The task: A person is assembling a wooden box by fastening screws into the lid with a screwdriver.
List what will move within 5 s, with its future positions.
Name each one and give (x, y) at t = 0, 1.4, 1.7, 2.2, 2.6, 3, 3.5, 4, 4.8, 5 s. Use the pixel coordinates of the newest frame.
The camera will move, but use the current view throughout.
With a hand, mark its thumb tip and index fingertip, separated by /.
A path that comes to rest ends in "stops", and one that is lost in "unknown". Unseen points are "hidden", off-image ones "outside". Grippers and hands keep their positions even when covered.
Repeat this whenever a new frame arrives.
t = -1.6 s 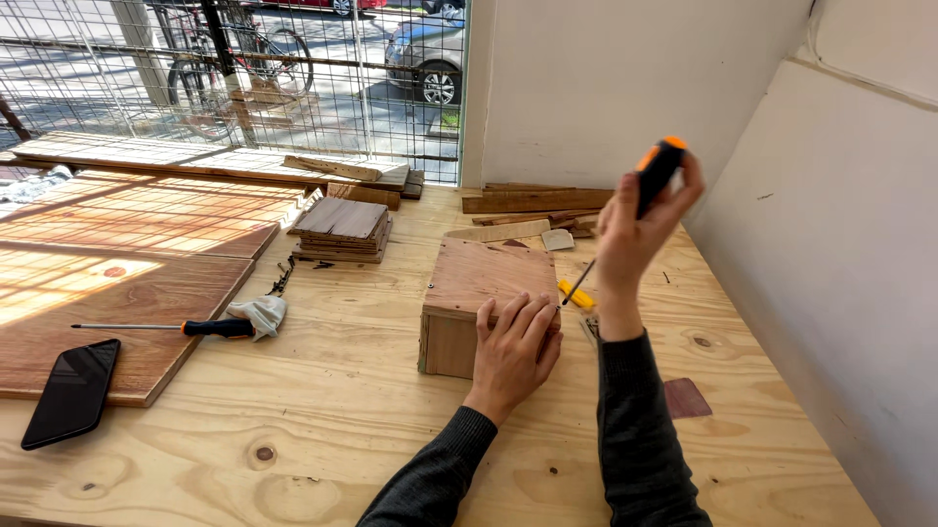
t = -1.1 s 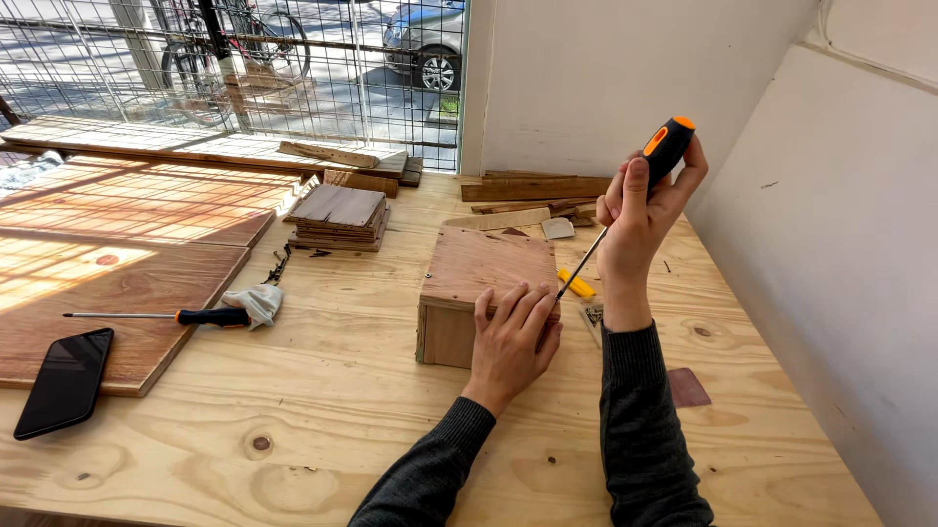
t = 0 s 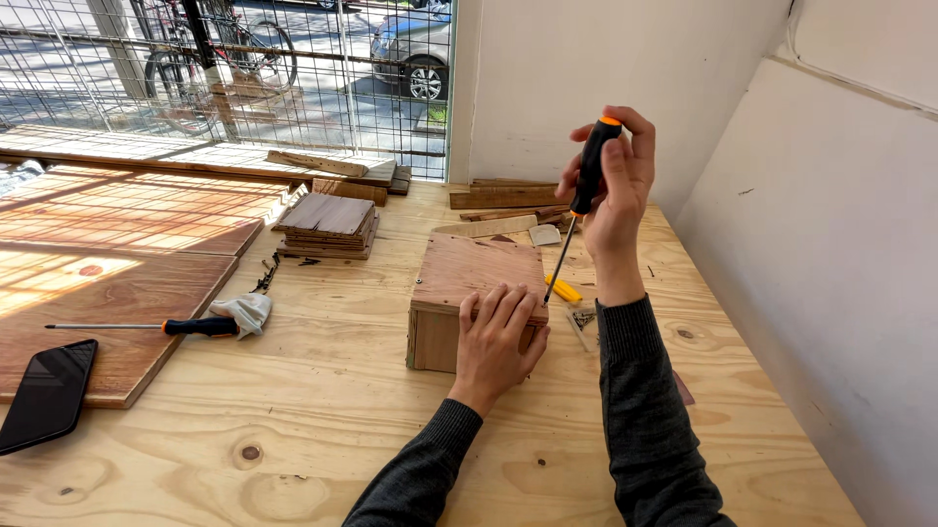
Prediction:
right hand: (612, 138)/(615, 114) (576, 152)/(591, 117) (577, 160)/(595, 119) (589, 153)/(590, 123) (610, 153)/(623, 121) (591, 145)/(619, 126) (605, 143)/(595, 120) (597, 139)/(615, 123) (609, 141)/(606, 124) (603, 137)/(595, 126)

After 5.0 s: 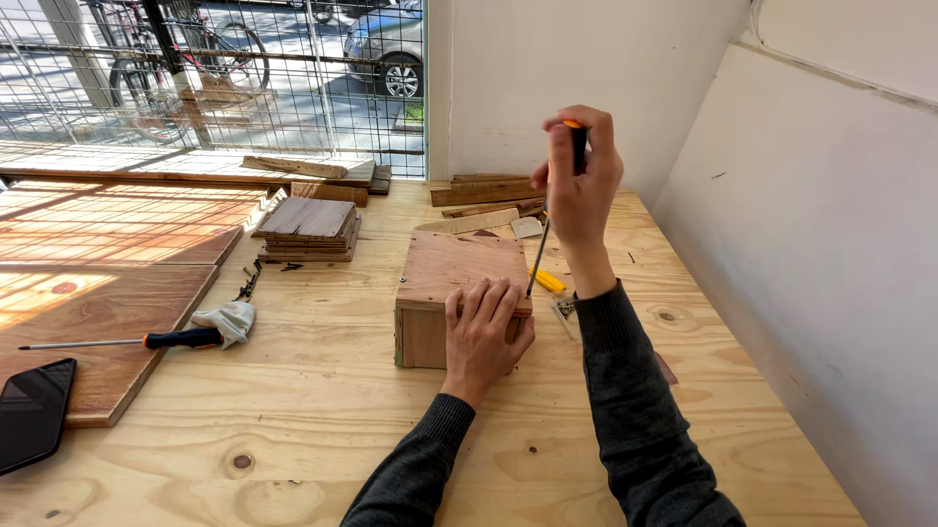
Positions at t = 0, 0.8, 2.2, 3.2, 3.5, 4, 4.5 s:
right hand: (572, 128)/(564, 118) (560, 136)/(549, 117) (554, 124)/(551, 132) (562, 107)/(551, 136) (581, 114)/(572, 145) (581, 114)/(573, 141) (581, 117)/(565, 141)

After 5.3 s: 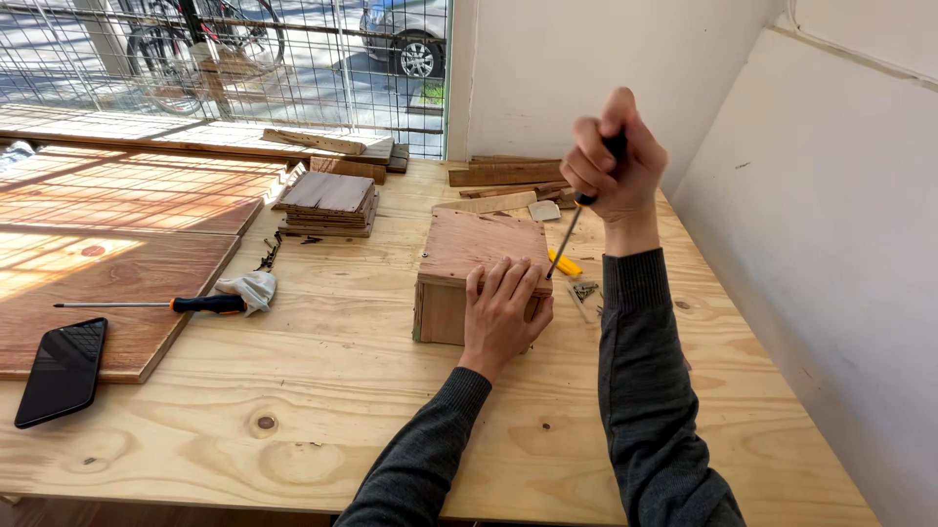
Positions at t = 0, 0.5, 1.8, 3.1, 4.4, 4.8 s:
right hand: (628, 112)/(609, 132) (626, 121)/(622, 131) (605, 115)/(594, 126) (619, 111)/(611, 117) (603, 111)/(594, 115) (609, 105)/(599, 110)

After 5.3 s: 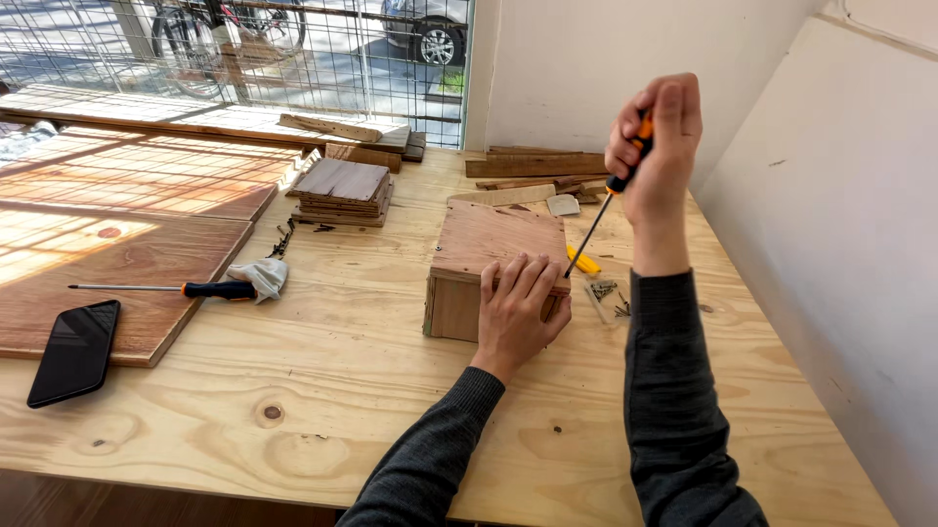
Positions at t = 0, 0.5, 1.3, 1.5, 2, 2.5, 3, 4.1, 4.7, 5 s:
black and orange screwdriver: (619, 180) (614, 185) (656, 305) (634, 348) (625, 326) (625, 326) (625, 326) (627, 321) (697, 219) (625, 171)
small metal screw: hidden hidden hidden hidden (621, 287) (610, 254) (544, 279) stops
left hand: (565, 294)/(558, 265) (565, 294)/(557, 267) (551, 300)/(547, 272) (553, 300)/(546, 271) (553, 304)/(548, 271) (508, 296)/(474, 248) (520, 293)/(482, 250) (529, 292)/(504, 259) (555, 299)/(547, 271) (552, 296)/(551, 274)
right hand: (671, 82)/(650, 108) (665, 92)/(650, 122) (597, 293)/(586, 270) (581, 364)/(576, 363) (625, 289)/(627, 290) (611, 267)/(617, 272) (553, 275)/(550, 276) (586, 340)/(574, 311) (730, 140)/(720, 116) (673, 71)/(654, 76)

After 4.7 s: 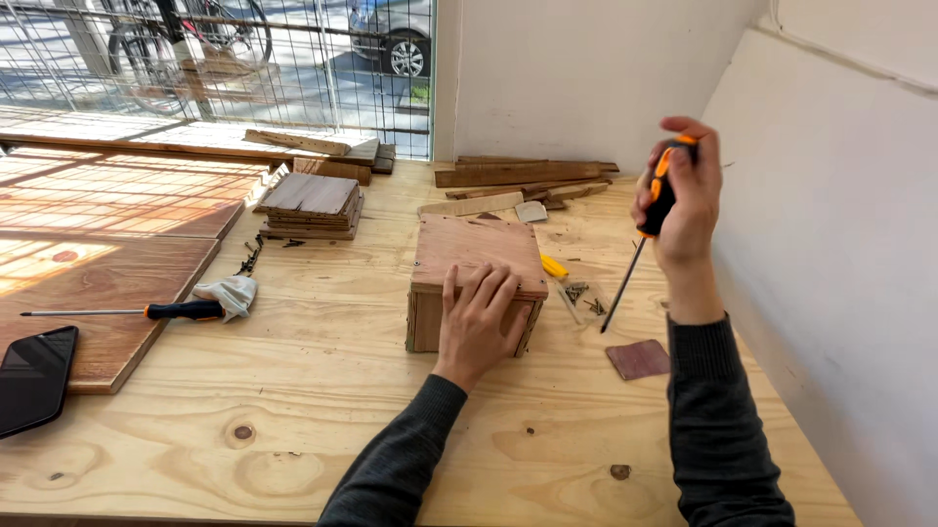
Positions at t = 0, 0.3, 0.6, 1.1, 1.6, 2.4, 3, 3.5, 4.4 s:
black and orange screwdriver: (651, 225) (581, 184) (574, 188) (572, 191) (553, 195) (552, 198) (542, 202) (544, 205) (551, 205)
right hand: (677, 152)/(667, 130) (620, 91)/(603, 95) (616, 103)/(599, 100) (618, 103)/(599, 102) (569, 131)/(555, 98) (566, 142)/(574, 108) (545, 142)/(557, 119) (567, 139)/(560, 116) (554, 152)/(571, 119)

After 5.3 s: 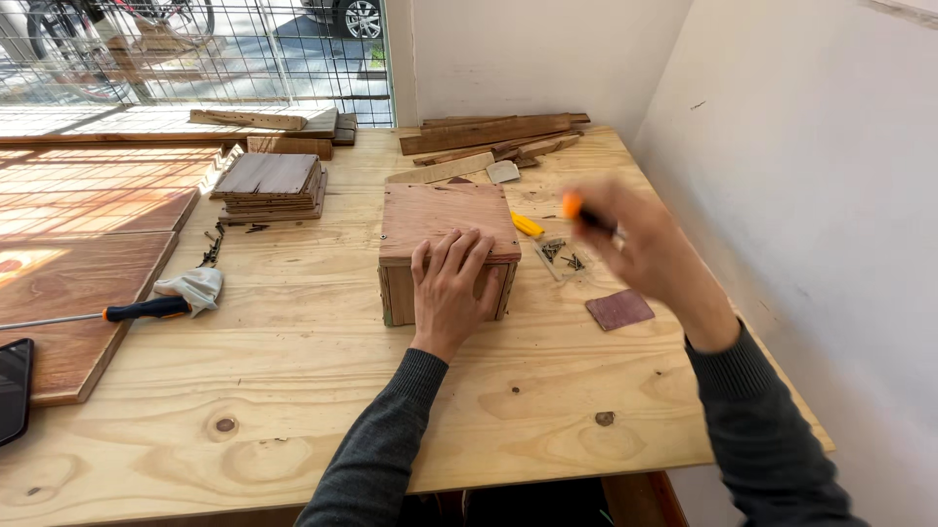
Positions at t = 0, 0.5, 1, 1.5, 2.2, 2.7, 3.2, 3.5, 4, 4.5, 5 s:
black and orange screwdriver: (623, 239) (619, 301) (599, 278) stops
wooden box: (447, 252) (449, 249) (452, 247) (449, 245) (449, 246) (450, 246) (450, 248) (458, 242) stops
small metal screw: hidden hidden hidden hidden hidden hidden (567, 226) (496, 199) (441, 238) stops
left hand: (493, 266)/(492, 237) (493, 265)/(489, 237) (453, 267)/(418, 227) (454, 265)/(416, 228) (454, 265)/(417, 230) (455, 266)/(417, 230) (455, 267)/(417, 230) (458, 261)/(426, 231) stops
right hand: (573, 226)/(566, 197) (584, 311)/(563, 290) (565, 238)/(572, 246) (560, 249)/(562, 250) (569, 253)/(564, 250) (565, 258)/(562, 253) (567, 230)/(566, 222) (500, 207)/(494, 188) (440, 241)/(441, 229) (439, 244)/(441, 235) (510, 230)/(507, 225)

